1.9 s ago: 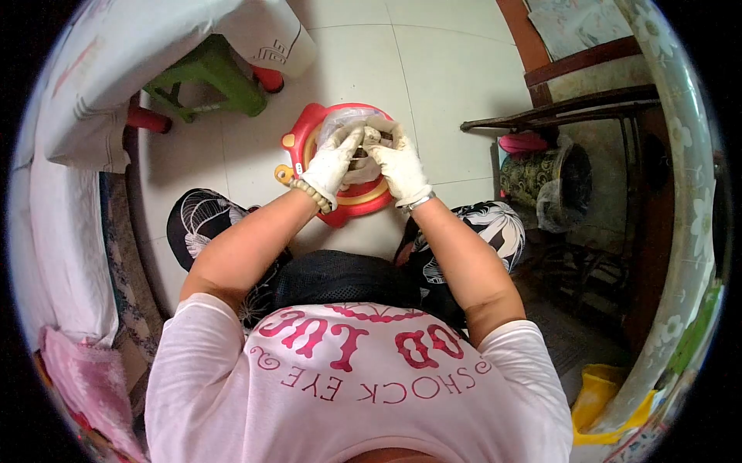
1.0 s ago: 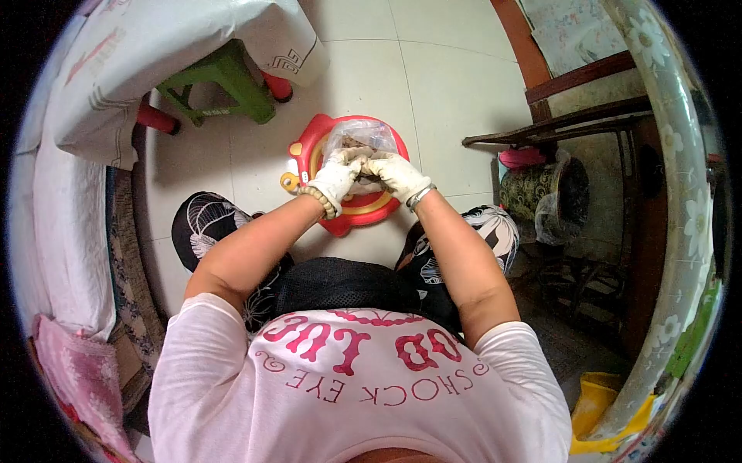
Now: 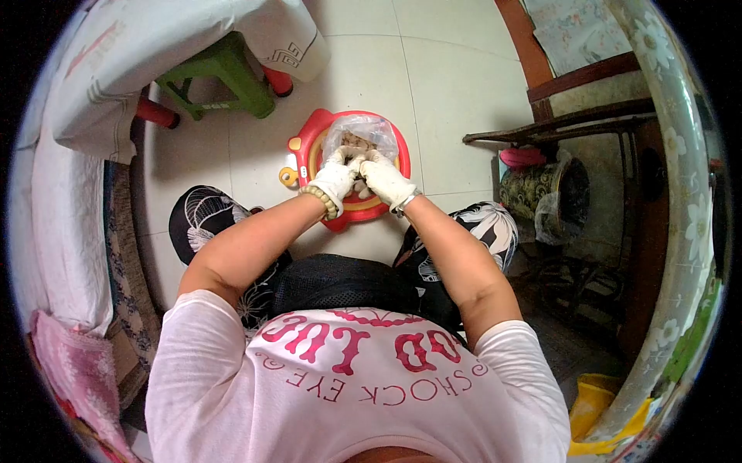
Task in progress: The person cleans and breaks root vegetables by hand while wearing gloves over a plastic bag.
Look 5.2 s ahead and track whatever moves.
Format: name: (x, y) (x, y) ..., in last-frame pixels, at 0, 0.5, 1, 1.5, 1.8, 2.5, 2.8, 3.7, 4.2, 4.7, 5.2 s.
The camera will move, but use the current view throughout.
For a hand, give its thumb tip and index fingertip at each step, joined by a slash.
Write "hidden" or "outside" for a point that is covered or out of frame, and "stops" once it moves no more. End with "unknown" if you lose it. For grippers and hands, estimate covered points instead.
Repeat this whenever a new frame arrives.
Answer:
left hand: (363, 156)/(360, 151) (359, 154)/(356, 153) (357, 149)/(355, 149) (357, 145)/(357, 148) (352, 145)/(353, 147) stops
right hand: (355, 164)/(347, 161) (358, 160)/(352, 158) (355, 159)/(347, 158) (356, 157)/(352, 151) (361, 155)/(359, 149) (378, 138)/(357, 142) (372, 145)/(357, 142) (372, 152)/(368, 144) (373, 148)/(369, 142) stops

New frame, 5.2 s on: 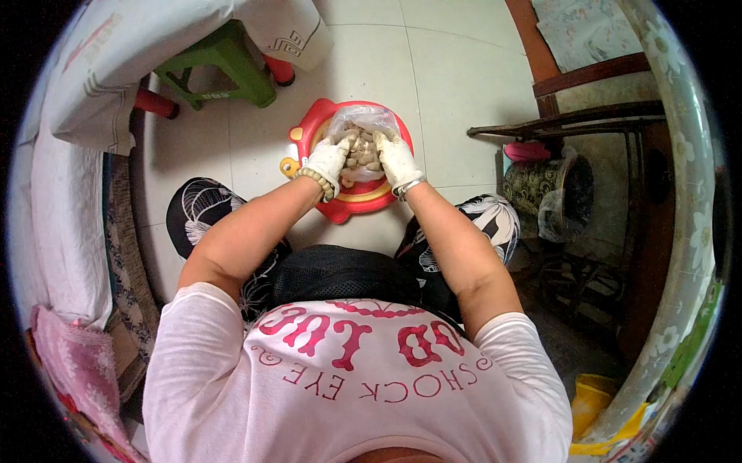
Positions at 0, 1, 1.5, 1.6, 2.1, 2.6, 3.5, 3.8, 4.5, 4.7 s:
right hand: (376, 134)/(367, 133) (356, 149)/(362, 138) (384, 123)/(372, 130) (384, 123)/(372, 131) (376, 126)/(364, 129) (372, 140)/(361, 137) (386, 122)/(368, 131) (366, 138)/(368, 133) (378, 139)/(370, 139) (379, 140)/(371, 139)

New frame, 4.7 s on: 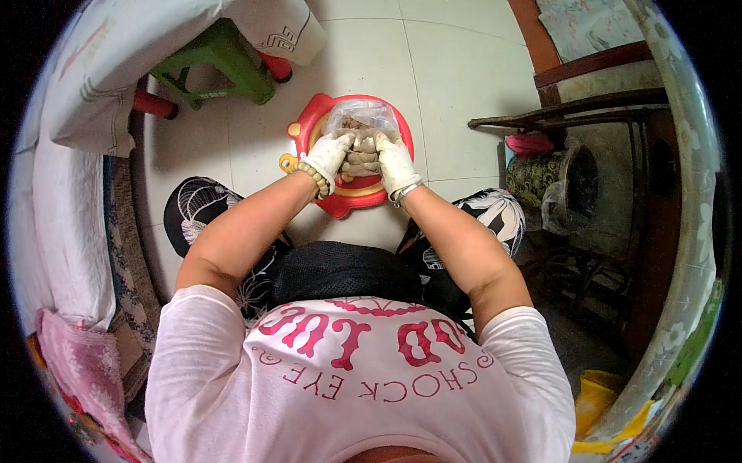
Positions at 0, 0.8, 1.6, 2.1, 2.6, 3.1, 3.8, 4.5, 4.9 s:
right hand: (377, 134)/(369, 133) (379, 132)/(362, 134) (373, 126)/(351, 134) (362, 132)/(356, 129) (366, 137)/(363, 130) (358, 144)/(363, 132) (366, 132)/(362, 131) (377, 130)/(365, 131) (368, 136)/(360, 131)

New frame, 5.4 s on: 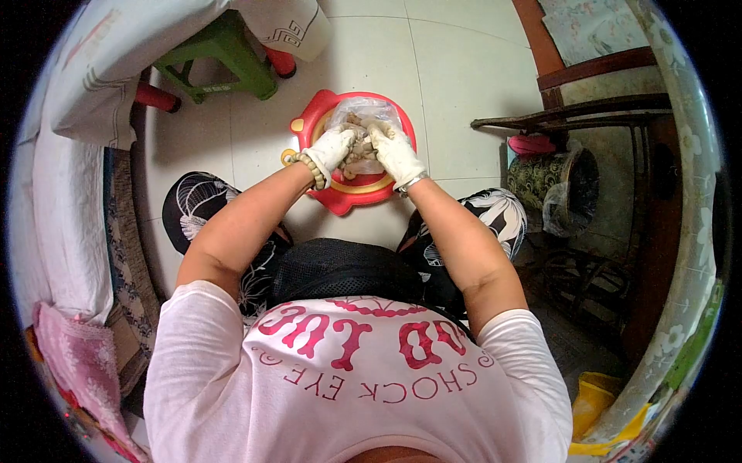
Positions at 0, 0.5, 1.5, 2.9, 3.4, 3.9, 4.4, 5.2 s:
left hand: (355, 133)/(365, 140) (362, 130)/(368, 130) (362, 121)/(366, 124) (356, 142)/(366, 135) (350, 131)/(367, 127) (361, 134)/(374, 132) (352, 135)/(362, 135) (355, 138)/(364, 130)
right hand: (370, 129)/(366, 123) (360, 139)/(358, 124) (377, 126)/(368, 124) (378, 128)/(367, 124) (379, 130)/(374, 124) (361, 149)/(361, 136) (372, 136)/(371, 130) (375, 135)/(371, 130)

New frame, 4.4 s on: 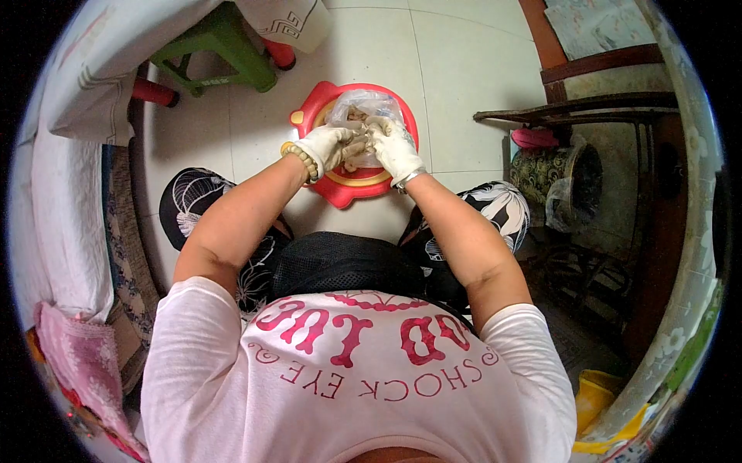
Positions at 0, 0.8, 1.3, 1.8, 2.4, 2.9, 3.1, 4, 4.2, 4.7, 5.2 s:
left hand: (352, 128)/(363, 127) (356, 131)/(365, 123) (358, 125)/(363, 122) (366, 135)/(360, 128) (361, 129)/(369, 132) (349, 125)/(360, 124) (351, 130)/(355, 128) (347, 105)/(354, 103) (345, 107)/(353, 105) (354, 119)/(359, 118) (362, 126)/(367, 124)
right hand: (373, 129)/(372, 123) (376, 128)/(372, 123) (365, 124)/(362, 124) (369, 128)/(359, 136) (373, 130)/(359, 134) (383, 117)/(366, 128) (378, 120)/(367, 125) (360, 170)/(366, 152) (358, 164)/(364, 152) (352, 165)/(353, 162) (374, 138)/(365, 139)

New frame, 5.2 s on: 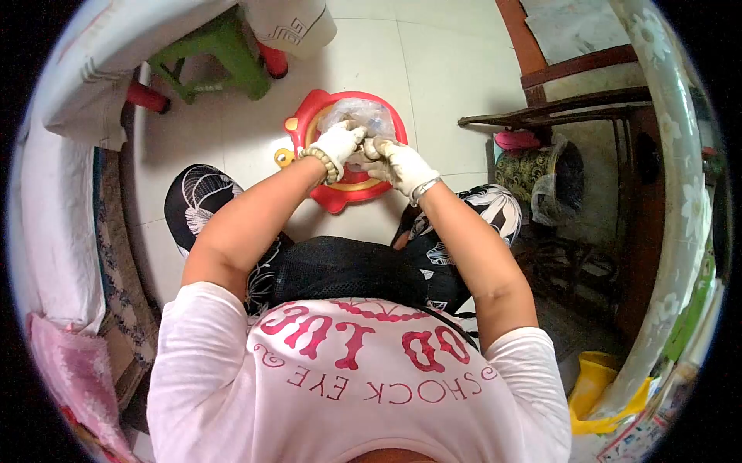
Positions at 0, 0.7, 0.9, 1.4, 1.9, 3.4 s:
small pale root vegetable: (371, 147) (377, 131) (382, 130) (373, 134) stops
left hand: (363, 132)/(367, 130) (383, 136)/(382, 127) (378, 128)/(386, 122) stops
right hand: (377, 141)/(368, 142) (390, 124)/(371, 135) (393, 123)/(375, 133) (382, 132)/(367, 137) stops

